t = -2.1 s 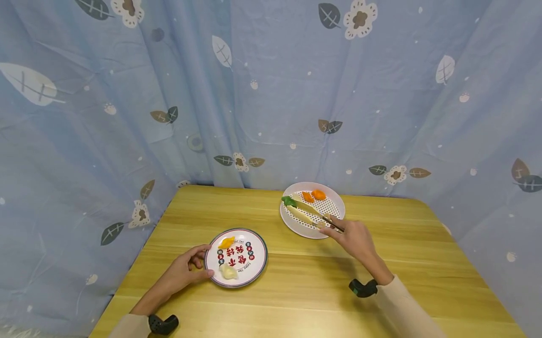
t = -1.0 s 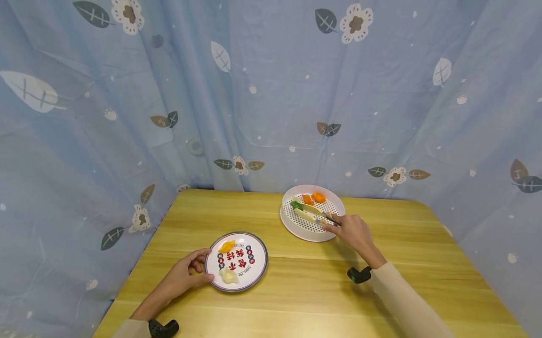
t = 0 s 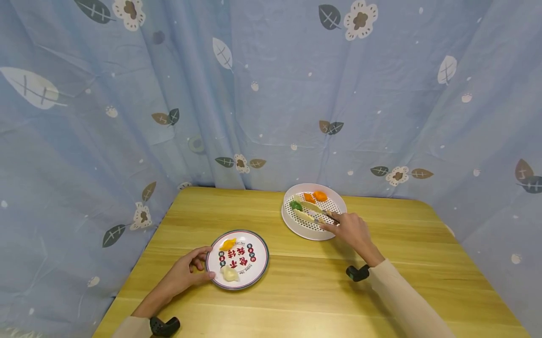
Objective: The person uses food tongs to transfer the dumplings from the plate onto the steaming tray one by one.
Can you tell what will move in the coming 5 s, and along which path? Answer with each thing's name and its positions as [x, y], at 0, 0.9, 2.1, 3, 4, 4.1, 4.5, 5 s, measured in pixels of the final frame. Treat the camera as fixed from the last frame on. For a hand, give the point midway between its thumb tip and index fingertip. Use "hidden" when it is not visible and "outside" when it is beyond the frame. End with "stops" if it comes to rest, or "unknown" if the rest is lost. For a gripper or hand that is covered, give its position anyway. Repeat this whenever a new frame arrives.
food tongs with cream tips: [317, 216] [303, 224] [274, 257] [262, 275] [263, 271] [264, 270] [268, 263] [278, 253]
white dumpling: [229, 273] [229, 273] [229, 273] [229, 273] [233, 268] [234, 265] [238, 256] [247, 244]
right hand: [323, 220] [307, 231] [279, 263] [267, 278] [270, 276] [271, 274] [275, 267] [284, 258]

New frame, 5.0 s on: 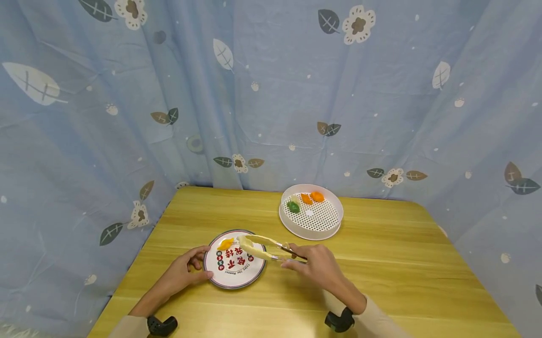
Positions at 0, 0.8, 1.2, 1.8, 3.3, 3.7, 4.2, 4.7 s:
food tongs with cream tips: [276, 252] [301, 228] [314, 223] [326, 220] [325, 214] [309, 219] [290, 230] [275, 237]
white dumpling: [245, 243] [275, 216] [290, 209] [305, 206] stops
right hand: [281, 257] [308, 236] [319, 230] [333, 226] [329, 220] [314, 225] [295, 235] [280, 244]

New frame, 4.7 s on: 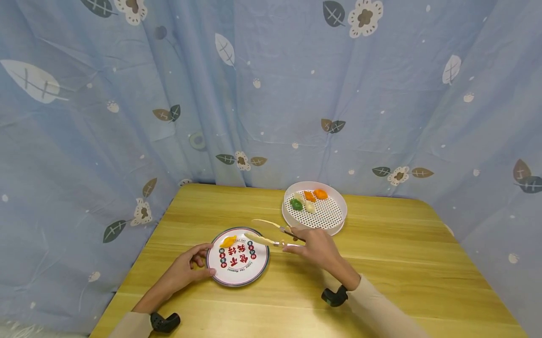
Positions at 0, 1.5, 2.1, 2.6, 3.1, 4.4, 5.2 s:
food tongs with cream tips: [278, 236] [259, 244] [257, 246] [261, 244] [275, 235] [330, 217] [339, 214]
yellow dumpling: [229, 241] [229, 241] [230, 240] [234, 236] [246, 226] [308, 202] [320, 202]
right hand: [283, 243] [264, 247] [262, 247] [267, 246] [280, 241] [336, 224] [345, 220]

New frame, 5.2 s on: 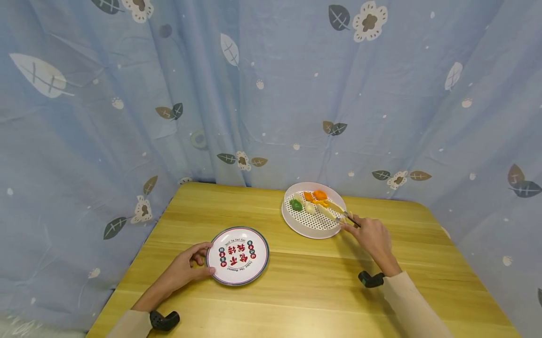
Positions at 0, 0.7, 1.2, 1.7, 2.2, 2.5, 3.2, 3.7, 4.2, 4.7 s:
food tongs with cream tips: [339, 215] [338, 215] [339, 215] [340, 217] [328, 222] [314, 228] [290, 254] [280, 263] stops
right hand: [345, 221] [344, 223] [346, 223] [345, 221] [333, 227] [322, 235] [295, 259] [286, 265] [285, 269] [286, 276]

